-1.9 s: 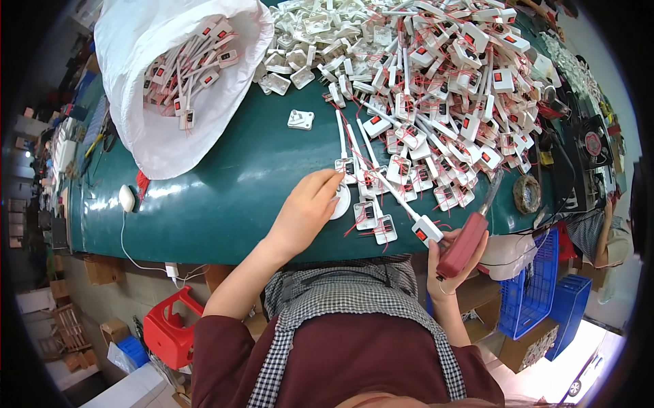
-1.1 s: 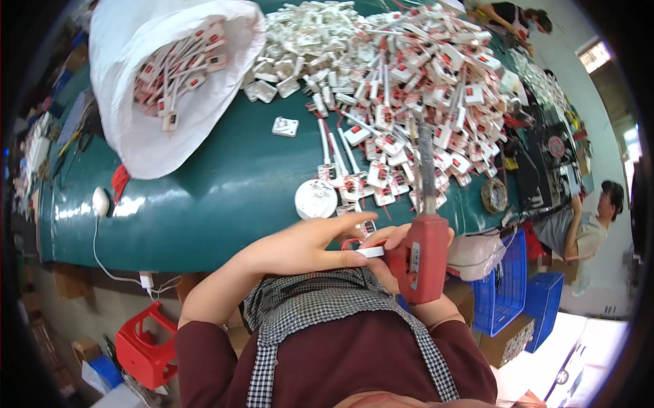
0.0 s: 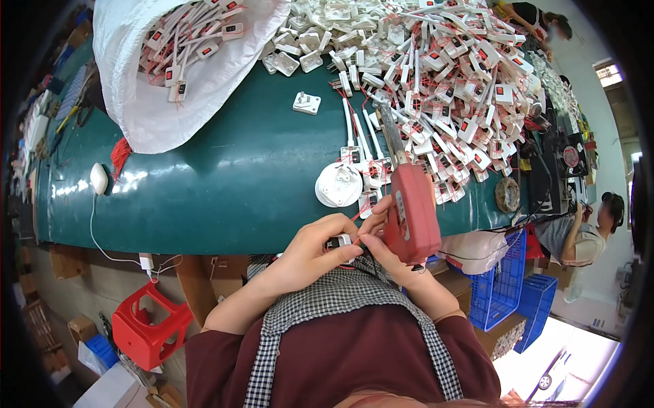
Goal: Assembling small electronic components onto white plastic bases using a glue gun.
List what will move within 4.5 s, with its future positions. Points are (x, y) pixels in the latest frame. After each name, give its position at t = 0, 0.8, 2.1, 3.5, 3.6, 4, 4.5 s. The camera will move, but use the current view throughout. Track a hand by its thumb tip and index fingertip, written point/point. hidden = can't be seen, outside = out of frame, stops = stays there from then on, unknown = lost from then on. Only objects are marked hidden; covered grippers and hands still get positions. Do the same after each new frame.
red soldering gun: (413, 209) (432, 259) (445, 210) (439, 253) (435, 255) (428, 261) (425, 260)
white switch housing with stem and red wires: (339, 244) (260, 200) (304, 208) (263, 215) stops
left hand: (355, 242)/(355, 241) (327, 188)/(326, 185) (329, 201)/(325, 204) (329, 188)/(330, 184) stops
right hand: (360, 240)/(409, 173) (406, 281)/(407, 244) (417, 234)/(419, 203) (408, 274)/(411, 241) (407, 277)/(409, 245) (397, 275)/(396, 261) (396, 276)/(400, 251)

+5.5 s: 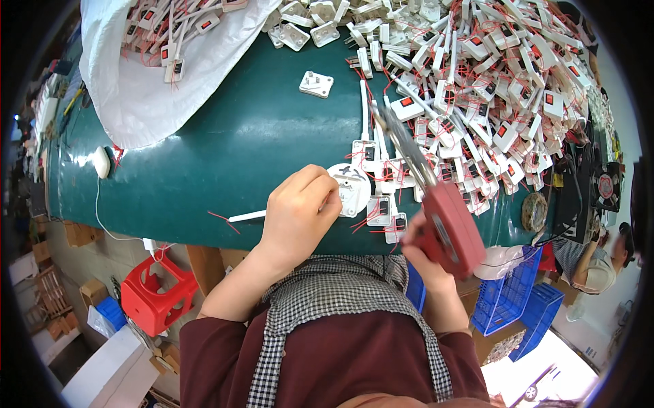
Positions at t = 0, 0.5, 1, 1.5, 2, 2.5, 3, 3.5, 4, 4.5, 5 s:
red soldering gun: (449, 226) (375, 176) (382, 168) (382, 169) (375, 177) (460, 283) (449, 295) stops
white switch housing with stem and red wires: (255, 215) (309, 192) (305, 177) (308, 174) (313, 182) (323, 207) (317, 183) (321, 196) (325, 208) stops
white plastic plug base: (349, 194) (340, 196) (336, 192) (336, 196) (336, 194) (344, 196) stops
round white spool: (348, 188) (344, 189) (336, 190) (335, 193) (338, 191) (345, 196) stops
left hand: (330, 194)/(331, 189) (328, 190)/(325, 181) (299, 209)/(308, 198) (298, 196)/(305, 183) (326, 203)/(328, 197) (329, 205)/(330, 200) (328, 208)/(327, 201) (334, 205)/(333, 200) stops
right hand: (396, 249)/(422, 198) (347, 213)/(381, 140) (343, 208)/(393, 140) (356, 210)/(385, 134) (345, 213)/(397, 147) (417, 294)/(428, 261) (417, 314)/(425, 274) (414, 312)/(426, 273) (410, 301)/(422, 277) (415, 300)/(429, 272) (413, 308)/(431, 270)

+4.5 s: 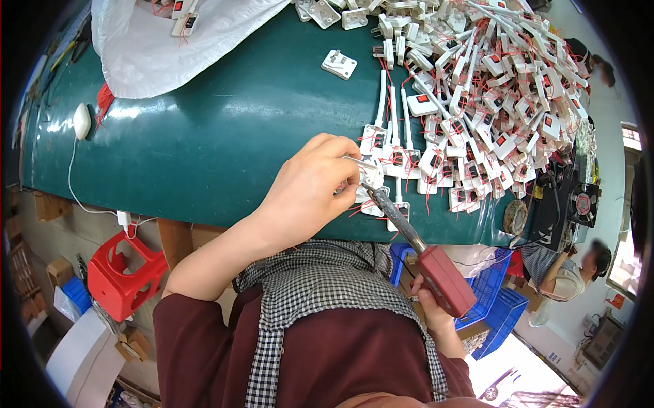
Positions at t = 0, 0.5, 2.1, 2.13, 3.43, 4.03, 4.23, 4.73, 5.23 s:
red soldering gun: (442, 278) (447, 279) (448, 278) (448, 278) (457, 283) (462, 278) (439, 263) (477, 267) (503, 279)
white switch housing with stem and red wires: (340, 188) (343, 188) (340, 187) (340, 187) (342, 187) (345, 175) (329, 181) (318, 169) (316, 154)
left hand: (348, 188)/(347, 185) (350, 187)/(349, 186) (351, 186)/(348, 186) (350, 186)/(348, 186) (348, 188)/(345, 186) (351, 184)/(348, 178) (338, 184)/(336, 175) (334, 177)/(331, 171) (327, 164)/(326, 158)
right hand: (408, 289)/(423, 262) (410, 296)/(429, 259) (412, 293)/(432, 255) (412, 293)/(432, 255) (427, 298)/(441, 260) (426, 296)/(445, 258) (413, 280)/(429, 244) (460, 276)/(472, 248) (507, 284)/(508, 268)

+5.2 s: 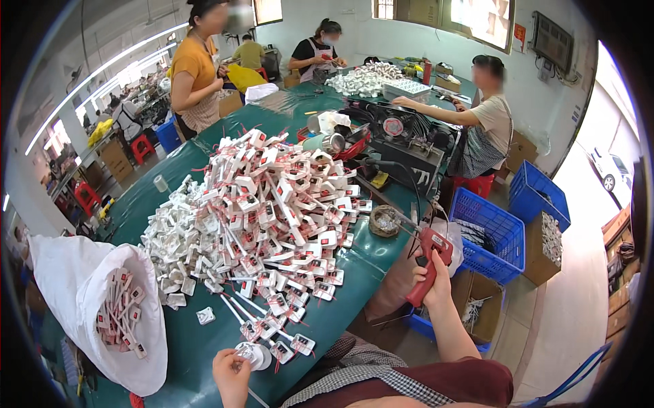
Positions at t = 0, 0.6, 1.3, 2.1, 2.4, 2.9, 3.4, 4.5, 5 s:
red soldering gun: (431, 255) (423, 257) (371, 336) (349, 340) (347, 341) (353, 330) (346, 330) (307, 323) (315, 315)
white switch housing with stem and red wires: (236, 365) (243, 362) (252, 369) (253, 367) (253, 367) (253, 368) (250, 363) stops
right hand: (436, 252)/(424, 245) (420, 271)/(406, 257) (367, 363)/(351, 348) (348, 367)/(333, 340) (346, 368)/(331, 341) (350, 362)/(340, 334) (341, 359)/(333, 332) (305, 348)/(297, 327) (313, 339)/(309, 314)

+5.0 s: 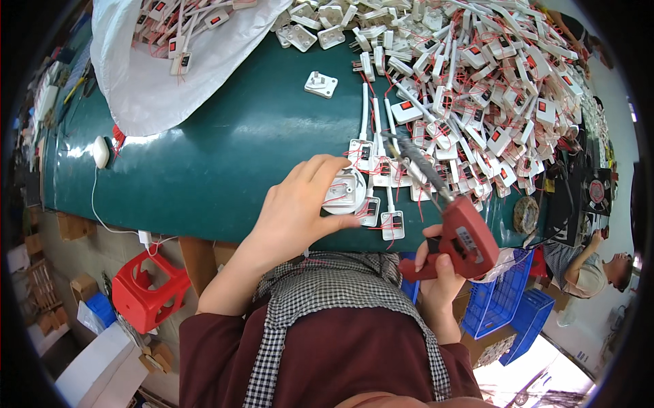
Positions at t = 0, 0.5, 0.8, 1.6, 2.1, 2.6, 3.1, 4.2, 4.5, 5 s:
red soldering gun: (465, 237) (404, 222) (369, 203) (386, 209) (487, 267) (492, 268) (420, 223) (465, 241) (498, 261) (567, 219)
white switch housing with stem and red wires: (333, 194) (207, 224) (165, 269) hidden hidden hidden hidden hidden hidden hidden
white plastic plug base: (343, 191) (226, 208) (167, 264) hidden hidden hidden hidden hidden hidden hidden
white plastic plug base: (321, 85) (321, 85) (321, 85) (305, 89) (339, 181) (343, 186) stops
white switch housing with stem and red wires: (392, 225) (392, 225) hidden hidden (455, 242) (441, 252) (345, 235) (314, 192) (317, 186) (301, 186)
left hand: (346, 202)/(340, 179) (230, 231)/(219, 198) (171, 274)/(162, 258) (302, 102)/(308, 79) (338, 193)/(351, 160) (327, 244)/(329, 220) (341, 222)/(365, 196) (326, 191)/(327, 183) (325, 185)/(325, 180) (314, 186)/(313, 180)
right hand: (441, 258)/(449, 218) (381, 236)/(424, 202) (360, 221)/(389, 183) (378, 226)/(413, 197) (444, 253)/(506, 253) (426, 269)/(463, 249) (357, 251)/(432, 181) (452, 268)/(441, 218) (505, 278)/(493, 249) (563, 232)/(568, 223)

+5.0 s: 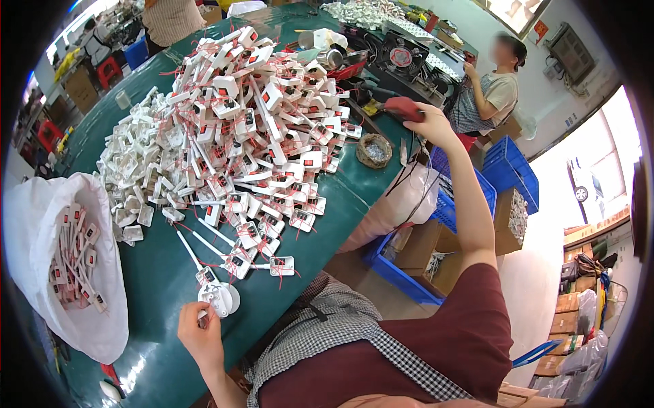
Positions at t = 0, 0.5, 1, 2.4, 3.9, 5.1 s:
red soldering gun: (402, 108) (375, 92) (453, 136) (322, 261) (344, 282) (347, 281)
white switch housing with stem and red wires: (202, 317) (204, 314) (204, 315) (215, 307) hidden (216, 362)
right hand: (409, 119)/(407, 108) (385, 100)/(383, 86) (454, 148)/(438, 129) (316, 293)/(301, 265) (336, 313)/(322, 291) (335, 316)/(322, 286)

